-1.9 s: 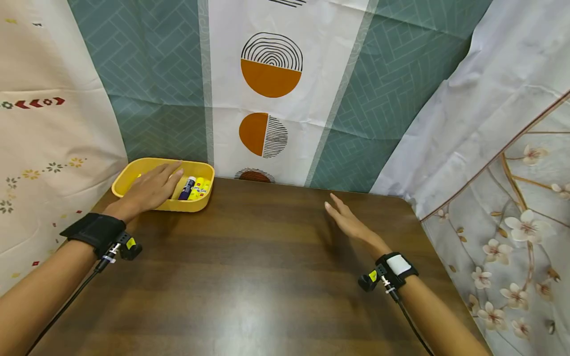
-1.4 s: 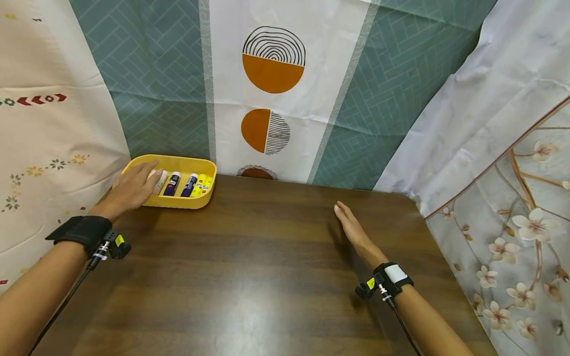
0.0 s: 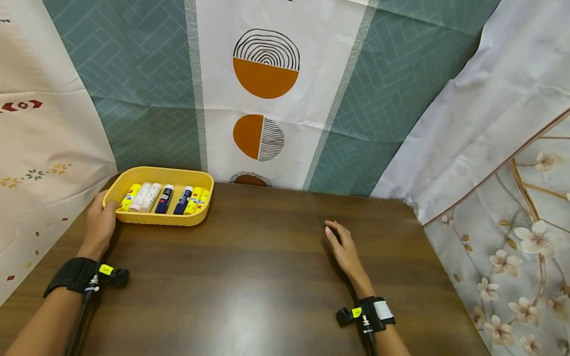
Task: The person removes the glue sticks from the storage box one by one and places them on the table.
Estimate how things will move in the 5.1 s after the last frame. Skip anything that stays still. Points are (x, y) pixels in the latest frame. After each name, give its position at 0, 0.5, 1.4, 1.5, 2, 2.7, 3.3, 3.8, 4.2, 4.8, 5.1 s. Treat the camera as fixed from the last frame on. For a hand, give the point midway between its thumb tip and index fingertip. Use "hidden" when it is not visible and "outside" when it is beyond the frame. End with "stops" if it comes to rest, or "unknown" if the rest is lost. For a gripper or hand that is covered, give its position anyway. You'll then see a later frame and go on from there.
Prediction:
yellow plastic storage box: (159, 196) (163, 200) (187, 220) (192, 227) (206, 240) (207, 237) (207, 239) (207, 240) (205, 243) (214, 246) (230, 251)
left hand: (110, 196) (114, 197) (138, 224) (143, 230) (160, 241) (159, 241) (160, 241) (160, 242) (156, 244) (167, 250) (185, 255)
right hand: (324, 227) (321, 235) (319, 237) (319, 235) (319, 239) (318, 238) (318, 241) (317, 241) (315, 242) (309, 235) (308, 235)

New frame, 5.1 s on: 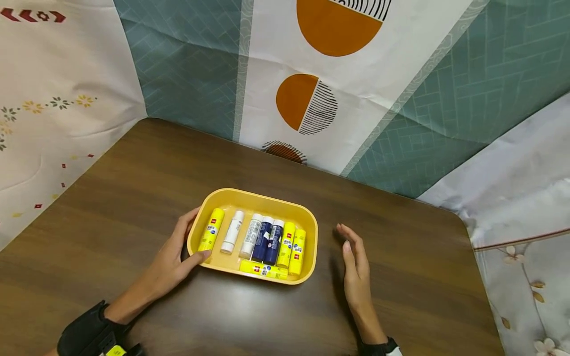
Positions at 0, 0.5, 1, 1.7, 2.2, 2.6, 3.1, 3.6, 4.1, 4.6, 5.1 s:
yellow plastic storage box: (253, 236) (266, 257) (265, 261) (262, 272) (263, 283) stops
white glue stick: (251, 236) (251, 236) (251, 236) (251, 236) (251, 236) (251, 236) (251, 236) (251, 236) (251, 236) (256, 286) (258, 284)
left hand: (204, 231) (214, 244) (225, 227) (228, 230) (227, 243) (224, 242) (222, 238) stops
right hand: (343, 236) (328, 242) (324, 246) (320, 249) (321, 258) (279, 255) (230, 272) (229, 279) (226, 290) (241, 289) (244, 293)

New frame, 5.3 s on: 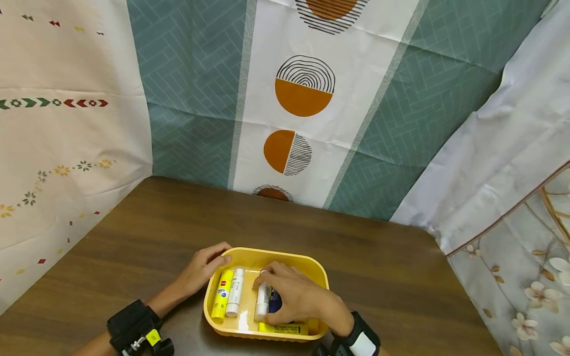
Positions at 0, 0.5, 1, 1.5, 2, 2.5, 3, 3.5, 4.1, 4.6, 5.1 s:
white glue stick: (263, 298) (255, 300) (260, 290) (289, 278) (343, 285) (351, 295) (352, 301) stops
right hand: (253, 305) (246, 300) (246, 294) (278, 278) (331, 282) (340, 288) (337, 298) (341, 303) (314, 283) (264, 289) (265, 297)

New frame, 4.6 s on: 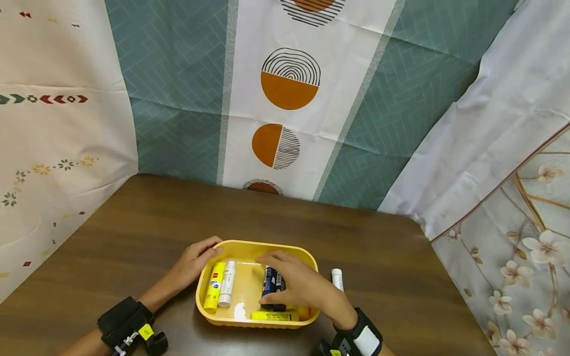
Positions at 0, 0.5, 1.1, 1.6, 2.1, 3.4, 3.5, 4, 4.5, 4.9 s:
dark blue glue stick: (269, 284) (269, 284) (268, 292) (269, 290) (277, 284) (325, 271) (329, 271) (337, 276) (333, 288) (333, 291)
right hand: (255, 281) (256, 289) (257, 290) (257, 286) (266, 280) (311, 262) (314, 262) (321, 268) (317, 282) (318, 288)

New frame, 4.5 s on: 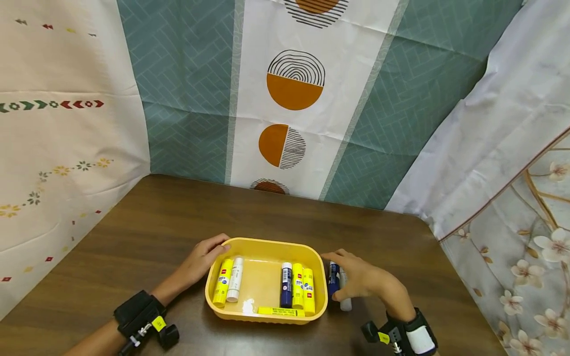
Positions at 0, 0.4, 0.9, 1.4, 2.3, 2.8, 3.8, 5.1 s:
dark blue glue stick: (334, 280) (333, 282) (333, 285) (334, 288) stops
right hand: (322, 279) (323, 285) (322, 287) (324, 286) (324, 265) (292, 271) (276, 289) (278, 289)

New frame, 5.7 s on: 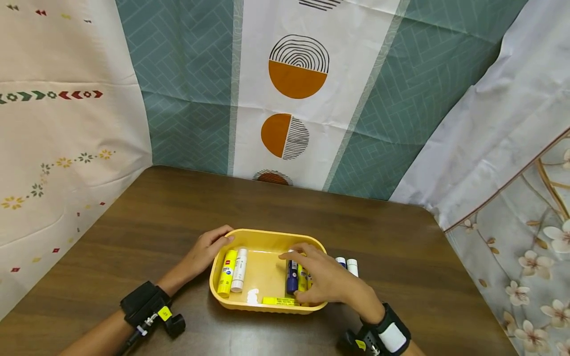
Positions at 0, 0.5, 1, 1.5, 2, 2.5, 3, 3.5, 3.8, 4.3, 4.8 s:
dark blue glue stick: (292, 274) (295, 271) (298, 269) (299, 268) (299, 268) (299, 267) (303, 264) (308, 260) (314, 255) (327, 249) (333, 256)
right hand: (285, 278) (288, 274) (291, 272) (292, 272) (292, 272) (292, 271) (297, 268) (302, 264) (308, 259) (321, 249) (325, 254)

